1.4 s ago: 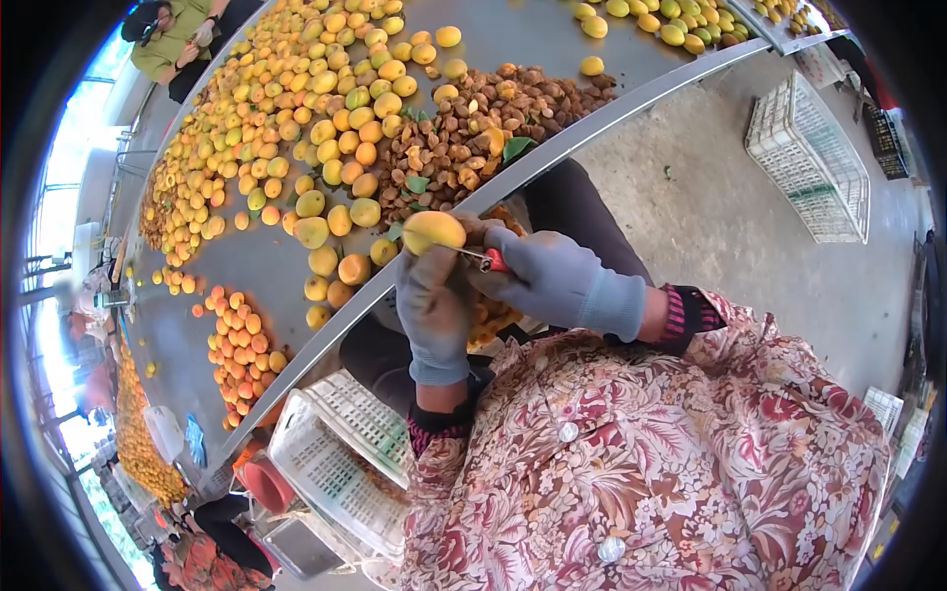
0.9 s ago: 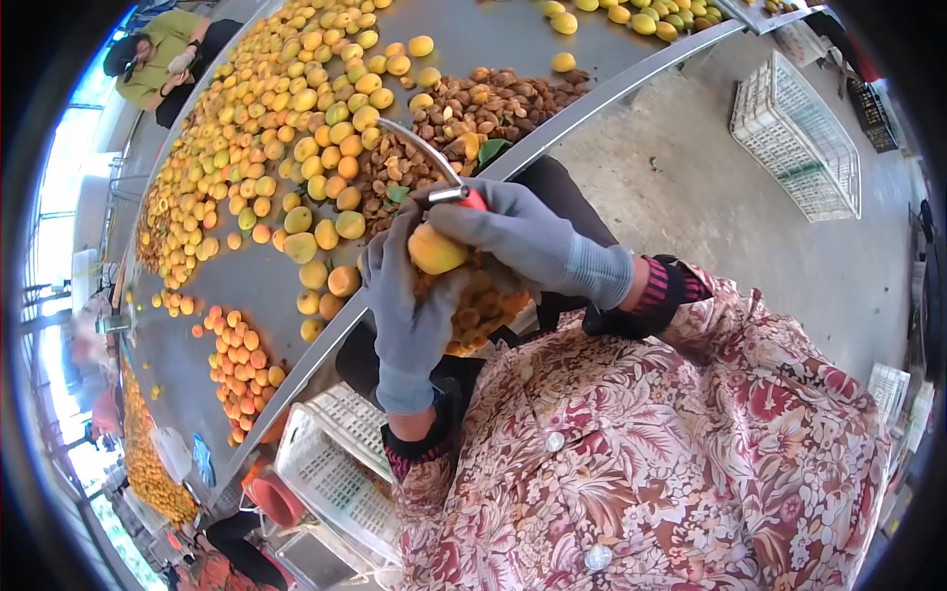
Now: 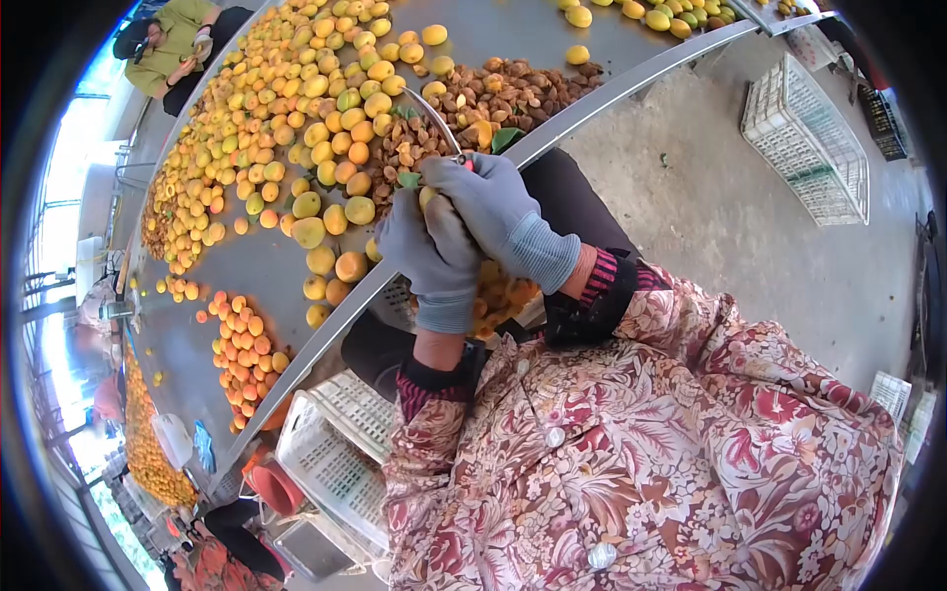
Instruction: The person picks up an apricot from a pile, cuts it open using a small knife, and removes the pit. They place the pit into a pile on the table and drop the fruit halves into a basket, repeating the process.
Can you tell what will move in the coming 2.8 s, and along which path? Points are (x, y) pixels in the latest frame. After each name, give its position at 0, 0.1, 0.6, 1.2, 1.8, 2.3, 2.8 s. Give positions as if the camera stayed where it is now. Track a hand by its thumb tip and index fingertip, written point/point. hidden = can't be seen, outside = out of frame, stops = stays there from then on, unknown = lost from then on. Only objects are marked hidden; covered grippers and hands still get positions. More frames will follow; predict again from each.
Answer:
small curved knife with red handle: (453, 145) (449, 150) (445, 157) (434, 162) (422, 168) (445, 146) (452, 171)
yellow apricot: (432, 204) (432, 206) (438, 221) hidden hidden (428, 192) (438, 225)
left hand: (450, 196)/(434, 203) (445, 199)/(436, 206) (452, 216)/(419, 196) (427, 217)/(430, 221) (414, 212)/(420, 193) (428, 193)/(425, 196) (453, 214)/(423, 208)
right hand: (427, 164)/(429, 200) (432, 165)/(433, 198) (425, 183)/(427, 207) (418, 187)/(429, 202) (416, 191)/(436, 200) (427, 165)/(436, 189) (433, 189)/(431, 219)

